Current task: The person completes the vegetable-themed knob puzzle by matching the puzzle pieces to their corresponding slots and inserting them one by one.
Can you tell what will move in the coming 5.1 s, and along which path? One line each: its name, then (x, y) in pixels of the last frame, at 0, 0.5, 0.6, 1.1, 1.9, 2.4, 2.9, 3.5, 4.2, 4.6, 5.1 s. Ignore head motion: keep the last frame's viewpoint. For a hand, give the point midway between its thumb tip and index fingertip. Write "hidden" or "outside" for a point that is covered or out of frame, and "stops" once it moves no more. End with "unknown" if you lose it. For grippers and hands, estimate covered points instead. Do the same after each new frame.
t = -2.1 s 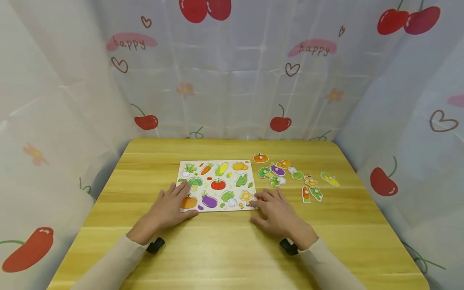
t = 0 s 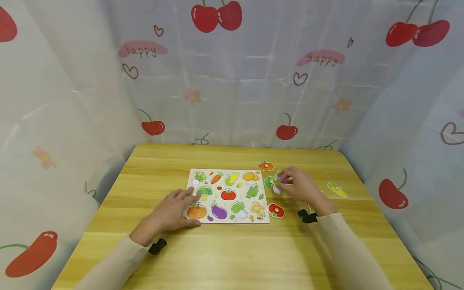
white bulb with green stalks puzzle piece: (278, 184) (241, 177) (233, 176) (200, 178) stops
right hand: (280, 186) (242, 176) (234, 176) (204, 177) (199, 179) (207, 179) (226, 175) (263, 175) (305, 182) (312, 193) (306, 200)

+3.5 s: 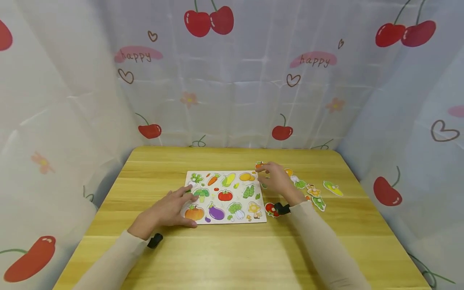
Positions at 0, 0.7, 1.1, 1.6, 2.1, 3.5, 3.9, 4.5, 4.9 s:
orange carrot puzzle piece: (308, 204) (308, 204) (308, 204) (303, 201) (295, 198) (252, 180) (236, 178) (213, 180) (212, 179)
right hand: (259, 176) (300, 182) (308, 192) (301, 200) (295, 197) (253, 181) (237, 180) (220, 178) (214, 180)

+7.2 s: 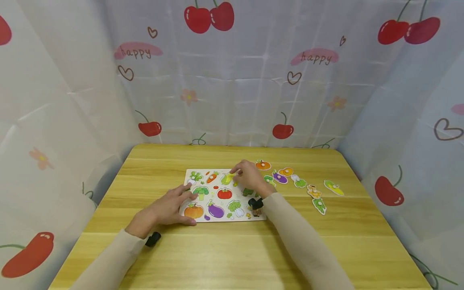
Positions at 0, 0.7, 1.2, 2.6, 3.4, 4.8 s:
yellow corn puzzle piece: (334, 188) (334, 188) (334, 188) (333, 185) (322, 179) (286, 173)
right hand: (234, 176) (262, 176) (293, 176) (333, 186) (324, 178) (286, 173)

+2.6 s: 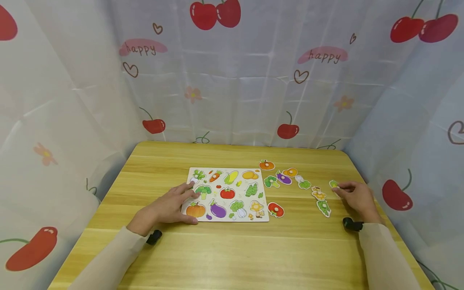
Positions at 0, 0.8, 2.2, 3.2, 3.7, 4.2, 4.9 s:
yellow corn puzzle piece: (339, 188) (328, 181) (290, 174) (251, 176) (237, 179) (232, 179) (231, 178)
right hand: (338, 188) (330, 180) (291, 174) (253, 174) (240, 177) (233, 177) (231, 178)

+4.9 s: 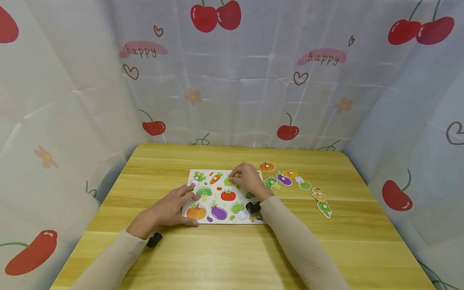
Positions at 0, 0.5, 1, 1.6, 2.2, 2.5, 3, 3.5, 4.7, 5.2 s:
yellow-orange potato puzzle piece: (290, 173) (290, 173) (290, 173) (290, 173) (290, 173) (290, 174) (293, 173) (295, 169) (267, 170) (261, 168)
right hand: (231, 179) (233, 178) (245, 173) (267, 172) (290, 172) (292, 173) (294, 174) (296, 170) (268, 169) (262, 169)

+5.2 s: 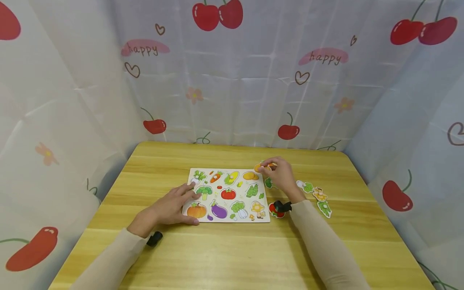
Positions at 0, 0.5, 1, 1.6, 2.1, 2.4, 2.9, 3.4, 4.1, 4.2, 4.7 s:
yellow-orange potato puzzle piece: (262, 168) (253, 173) stops
left hand: (202, 209) (202, 209) (202, 209) (202, 209) (202, 209) (202, 209) (196, 206) stops
right hand: (262, 168) (255, 171) (252, 174) (251, 175) (251, 175) (251, 175) (252, 175) (256, 176) (278, 179) (282, 179) (290, 185)

